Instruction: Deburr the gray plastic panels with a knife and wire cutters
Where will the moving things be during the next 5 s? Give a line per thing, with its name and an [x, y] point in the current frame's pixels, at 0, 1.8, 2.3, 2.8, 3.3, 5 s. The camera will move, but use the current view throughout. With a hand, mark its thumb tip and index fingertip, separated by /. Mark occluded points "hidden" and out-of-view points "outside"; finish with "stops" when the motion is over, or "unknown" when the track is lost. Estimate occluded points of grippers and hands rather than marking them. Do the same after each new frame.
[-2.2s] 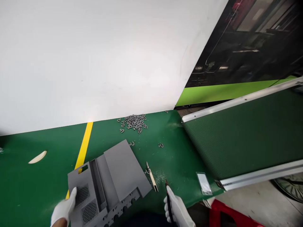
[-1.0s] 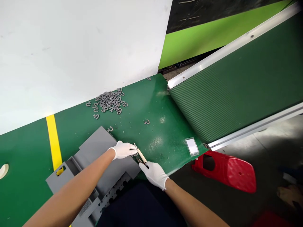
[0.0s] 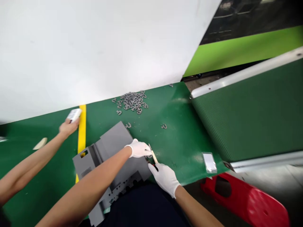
black-handled wire cutters: [154, 165] hidden hidden [149, 160] [152, 159] [153, 158]

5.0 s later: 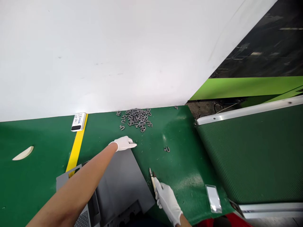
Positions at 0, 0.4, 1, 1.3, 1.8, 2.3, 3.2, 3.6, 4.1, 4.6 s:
gray plastic panel: [105, 192] [105, 197] [105, 201] [104, 202] [104, 203] [103, 202] [106, 209] [105, 206] [104, 196] [107, 204]
black-handled wire cutters: [156, 188] [149, 178] [139, 165] [139, 165] [139, 164] [139, 163] [139, 164] [139, 164] [161, 180] [167, 198]
left hand: [137, 143]/[131, 147] [137, 149]/[131, 150] [138, 152]/[136, 155] [138, 152]/[137, 155] [138, 152]/[137, 155] [139, 152]/[137, 154] [138, 156]/[137, 157] [138, 153]/[136, 154] [114, 143]/[114, 139] outside

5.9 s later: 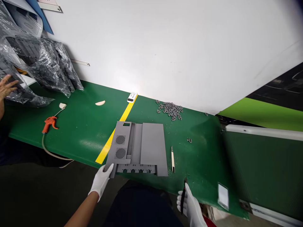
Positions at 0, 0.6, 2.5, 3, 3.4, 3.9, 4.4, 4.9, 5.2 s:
gray plastic panel: [138, 148] [136, 148] [141, 131] [147, 131] [155, 139] [165, 147] [165, 153] stops
black-handled wire cutters: [183, 196] [183, 195] [197, 167] stops
cream-handled knife: [173, 160] [173, 160] [173, 160] [183, 155] [209, 157] [201, 110] [191, 103] stops
left hand: [112, 163]/[110, 164] [130, 156]/[127, 148] [157, 106]/[156, 108] [167, 87]/[158, 92] unknown
right hand: [184, 183]/[179, 193] [185, 183]/[180, 192] [180, 157]/[182, 156] [179, 158]/[179, 157] [207, 150]/[198, 153] [194, 109]/[194, 123] [184, 102]/[190, 114] stops

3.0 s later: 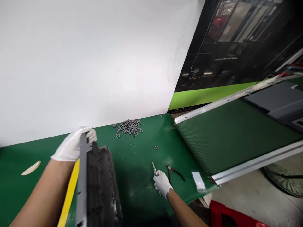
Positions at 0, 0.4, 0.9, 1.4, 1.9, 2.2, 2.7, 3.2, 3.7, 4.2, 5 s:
gray plastic panel: [95, 186] [104, 187] [117, 187] [116, 193] stops
cream-handled knife: [156, 173] [165, 172] [129, 143] [121, 137] [121, 141] [122, 137] [122, 138] [123, 138] [124, 138] [124, 142] [152, 174]
right hand: [155, 178]/[154, 177] [162, 163]/[160, 168] [124, 141]/[132, 152] [114, 136]/[128, 143] [114, 139]/[129, 144] [115, 137]/[130, 142] [115, 137]/[131, 141] [116, 138]/[132, 141] [117, 138]/[133, 141] [117, 142]/[133, 144] [147, 172]/[149, 175]

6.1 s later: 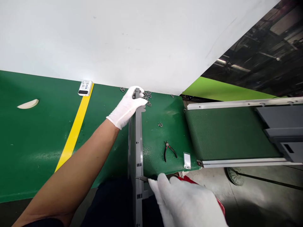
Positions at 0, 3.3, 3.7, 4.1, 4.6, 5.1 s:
gray plastic panel: [137, 158] [151, 168] [146, 158] [146, 147] [148, 147] [152, 149]
cream-handled knife: [151, 181] [200, 132] [166, 118] [165, 130] [168, 128] hidden
right hand: [160, 186]/[166, 197] [177, 133]/[187, 144] [152, 103]/[154, 111] [160, 120]/[154, 124] [161, 121]/[156, 125] unknown

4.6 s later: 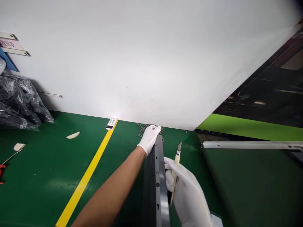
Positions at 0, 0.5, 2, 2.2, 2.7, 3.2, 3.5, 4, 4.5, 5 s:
cream-handled knife: [176, 172] hidden [175, 150] [172, 146] [169, 141] stops
left hand: [162, 128]/[156, 134] [170, 136]/[163, 138] [164, 126]/[161, 135] [163, 125]/[161, 134] [165, 126]/[163, 134] stops

